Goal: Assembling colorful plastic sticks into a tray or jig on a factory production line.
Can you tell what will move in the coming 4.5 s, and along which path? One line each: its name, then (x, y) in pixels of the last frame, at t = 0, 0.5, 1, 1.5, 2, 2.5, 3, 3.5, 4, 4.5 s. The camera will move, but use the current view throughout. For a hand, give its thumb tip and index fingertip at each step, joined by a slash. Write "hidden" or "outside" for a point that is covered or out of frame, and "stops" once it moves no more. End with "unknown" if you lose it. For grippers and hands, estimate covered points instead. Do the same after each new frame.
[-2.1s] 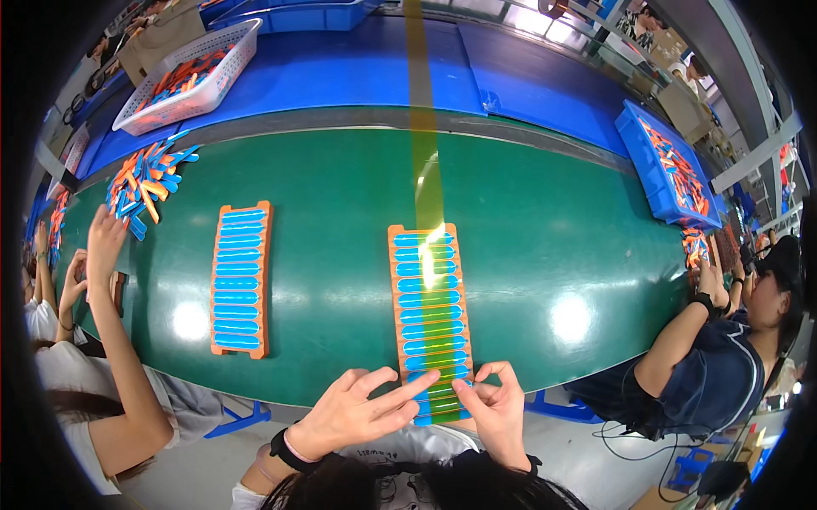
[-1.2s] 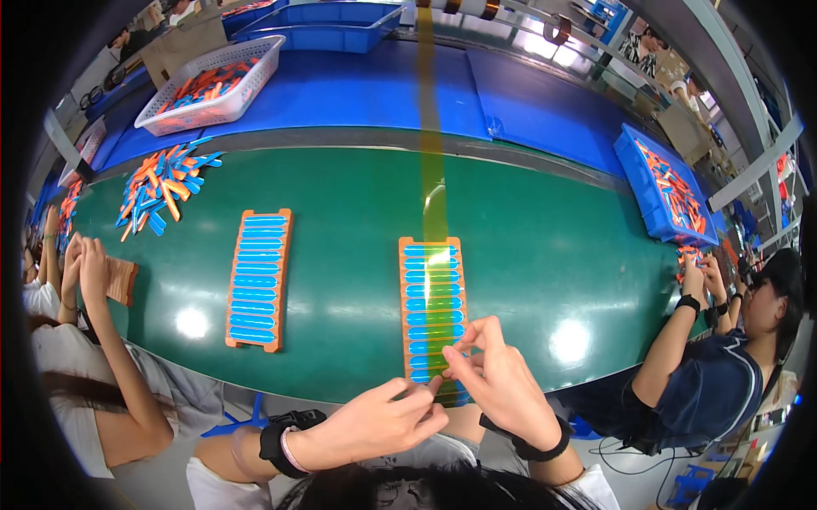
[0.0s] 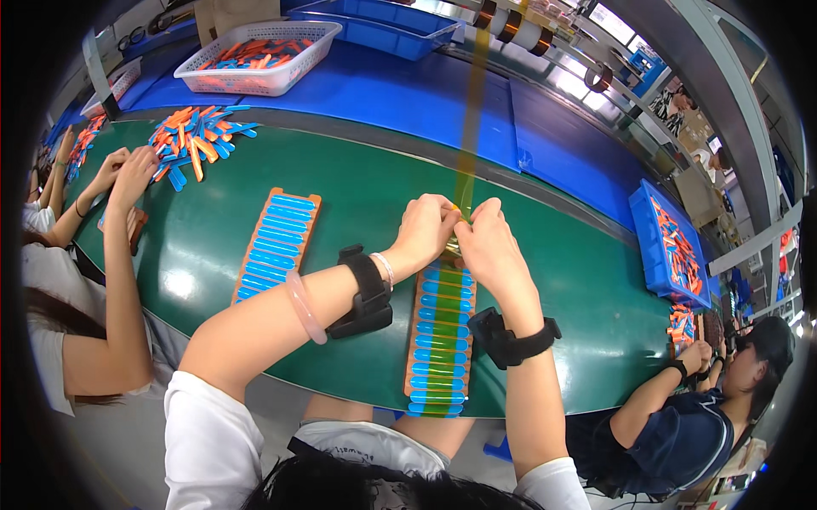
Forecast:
amber tape strip with blue sticks: (442, 339) (428, 295) (413, 335) (413, 335) (443, 333) (427, 420) (425, 429) (426, 425) (426, 427) (432, 384)
orange grooved jig tray: (442, 329) (460, 334) (538, 265) (597, 255) stops
orange grooved jig tray: (276, 251) (276, 251) (276, 251) (269, 262) (367, 283) (422, 293) (433, 345) (441, 338) stops
left hand: (456, 212)/(451, 215) (446, 109)/(457, 91) (389, 313)/(395, 286) (250, 333)/(230, 282) (346, 353)/(331, 306) (402, 361)/(394, 317) (396, 428)/(395, 377) (402, 414)/(400, 367) (398, 423)/(395, 429) (397, 422)/(399, 418)
right hand: (461, 223)/(481, 217) (443, 314)/(462, 258) (553, 303)/(540, 257) (446, 267)/(465, 257) (493, 259)/(479, 262) (435, 430)/(433, 421) (445, 426)/(461, 413) (447, 416)/(472, 418) (443, 418)/(469, 424) (466, 399)/(491, 399)

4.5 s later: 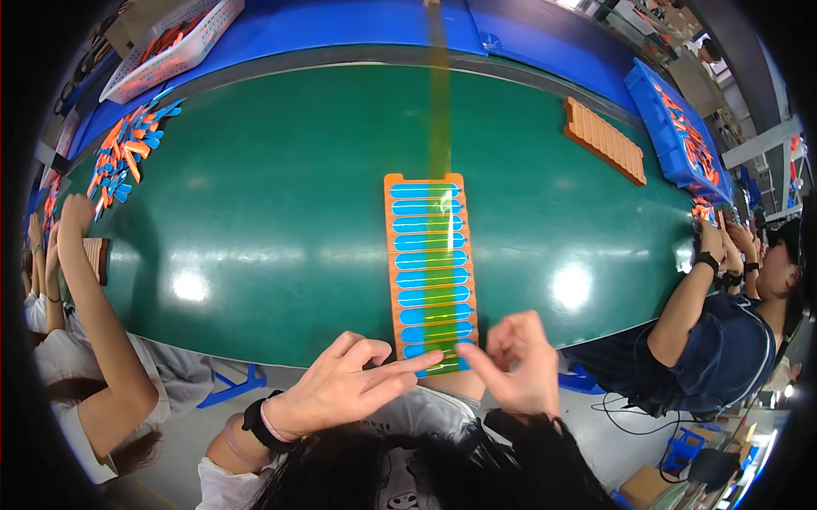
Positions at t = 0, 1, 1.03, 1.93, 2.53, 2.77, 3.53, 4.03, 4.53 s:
amber tape strip with blue sticks: (435, 325) (428, 280) (427, 279) (434, 275) (511, 271) (487, 270) (433, 278) (428, 316) (452, 338)
orange grooved jig tray: (430, 268) (430, 268) (430, 268) (430, 268) (426, 258) (391, 212) (239, 99) stops
left hand: (397, 384)/(397, 380) (417, 80)/(418, 102) (421, 85)/(426, 105) (433, 47)/(453, 71) (420, 249)/(461, 229) (375, 229)/(422, 191) (430, 179)/(422, 197) (454, 218)/(434, 234) (440, 355)/(433, 349)
right hand: (475, 342)/(507, 337) (441, 335)/(461, 314) (441, 334)/(460, 312) (472, 172)/(488, 162) (581, 149)/(560, 161) (534, 163)/(517, 177) (458, 168)/(448, 197) (477, 205)/(470, 234) (459, 345)/(455, 341)

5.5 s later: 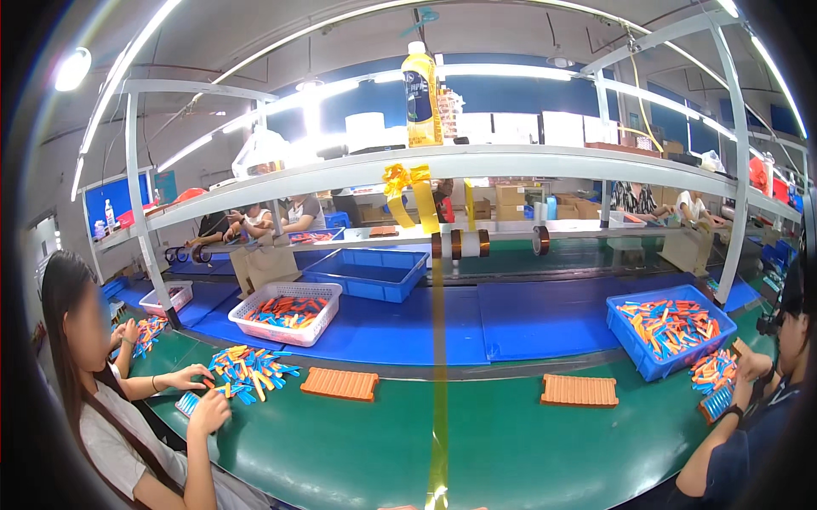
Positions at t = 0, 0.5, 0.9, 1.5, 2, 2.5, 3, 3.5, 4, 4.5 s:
amber tape strip with blue sticks: (438, 500) outside outside outside outside outside outside outside outside outside
orange grooved jig tray: (717, 404) (717, 404) (717, 404) (717, 404) (717, 404) (717, 404) (717, 404) (717, 404) (555, 470) (433, 489)
right hand: outside outside outside outside outside outside outside outside/(572, 500) outside/(597, 465) outside/(478, 497)

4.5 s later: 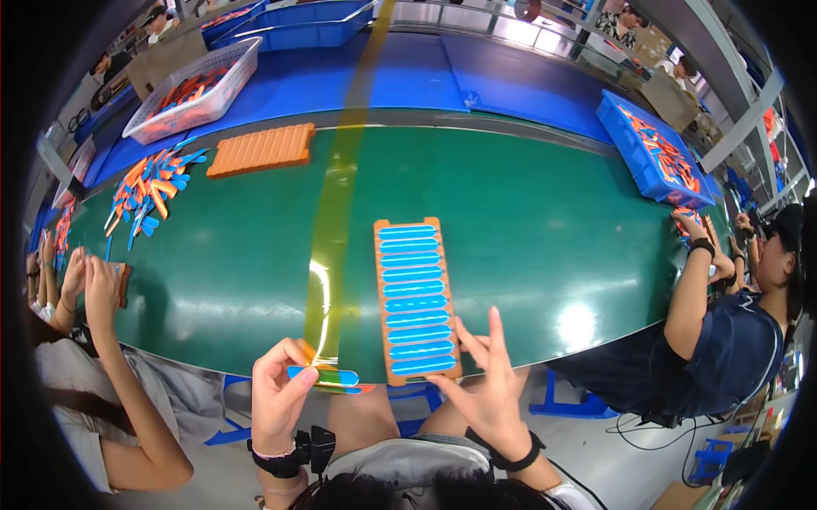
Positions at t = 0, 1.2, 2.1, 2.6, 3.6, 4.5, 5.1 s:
amber tape strip with blue sticks: (324, 377) (441, 417) (451, 408) (438, 352) (433, 318) (447, 312) (381, 322)
orange grooved jig tray: (416, 300) (388, 291) (434, 314) (434, 314) (434, 314) (441, 317) (523, 199)
left hand: (315, 371)/(305, 371) (386, 377)/(359, 331) (409, 397)/(404, 370) (410, 412)/(416, 413) (432, 172)/(437, 180) (424, 162)/(450, 170) (270, 342)/(205, 276)
right hand: (429, 380)/(486, 313) (443, 416)/(449, 402) (467, 397)/(493, 387) (508, 373)/(531, 369) (440, 332)/(464, 310) (477, 264)/(483, 225) (555, 231)/(525, 194)

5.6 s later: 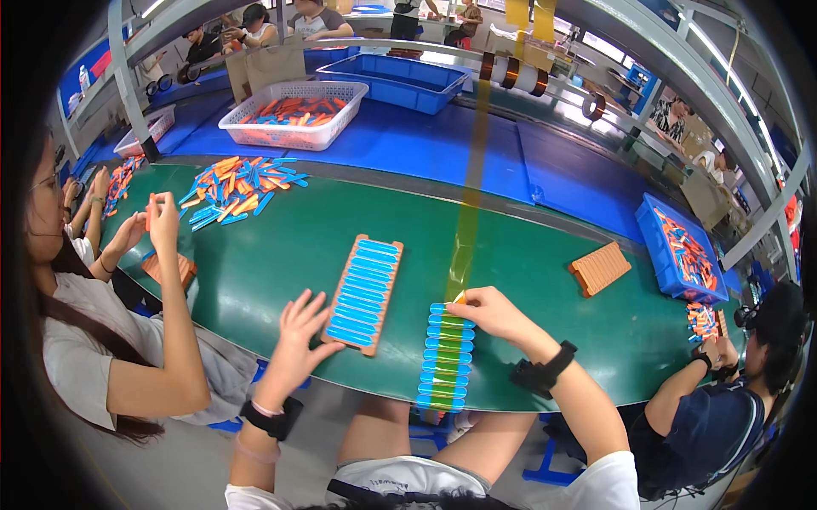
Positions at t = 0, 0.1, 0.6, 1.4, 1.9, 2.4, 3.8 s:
amber tape strip with blue sticks: (447, 356) (448, 355) (522, 357) (496, 442) (470, 441) (465, 435) (479, 369)
orange grooved jig tray: (364, 293) (375, 302) (454, 327) (462, 323) (465, 350) (471, 361) (479, 351)
left hand: (342, 347)/(333, 309) (360, 359)/(347, 319) (441, 386)/(427, 352) (455, 402)/(480, 375) (437, 418)/(434, 380) (432, 438)/(435, 393) (435, 392)/(454, 383)
right hand: (451, 309)/(457, 310) (456, 314)/(452, 315) (551, 301)/(537, 304) (502, 443)/(496, 441) (477, 440)/(484, 423) (479, 432)/(497, 426) (482, 399)/(501, 392)

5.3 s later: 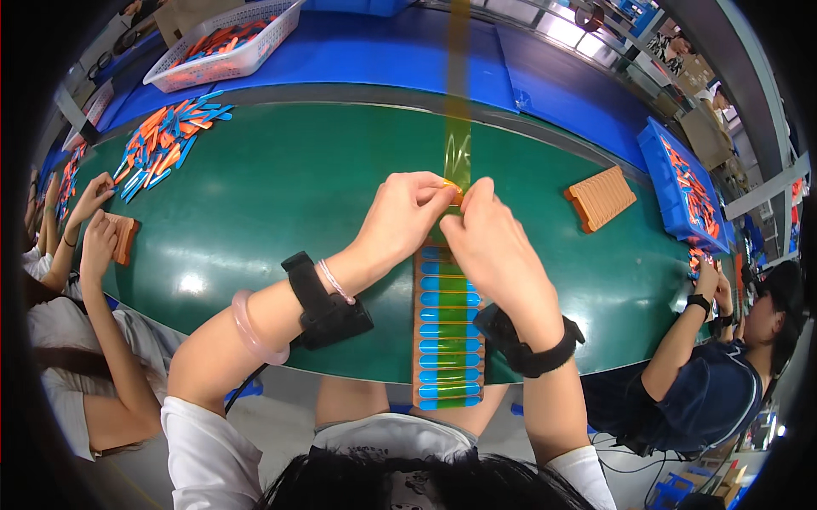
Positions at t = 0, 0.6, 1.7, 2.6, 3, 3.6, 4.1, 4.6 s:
amber tape strip with blue sticks: (449, 329) (480, 308) (483, 315) (458, 318) (457, 327) (445, 373) (432, 364) (439, 372)
orange grooved jig tray: (448, 325) (448, 325) (298, 123) (304, 118) stops
left hand: (451, 191)/(451, 198) (494, 85)/(516, 117) (297, 151)/(316, 110) (453, 250)/(452, 256) (464, 262)/(466, 261) (437, 376)/(435, 373) (399, 339)/(406, 334) (421, 349)/(434, 360)
right hand: (452, 214)/(475, 204) (512, 235)/(490, 242) (496, 252)/(487, 248) (476, 255)/(463, 259) (485, 263)/(469, 266) (458, 373)/(450, 372) (446, 363)/(446, 362) (450, 377)/(445, 372)

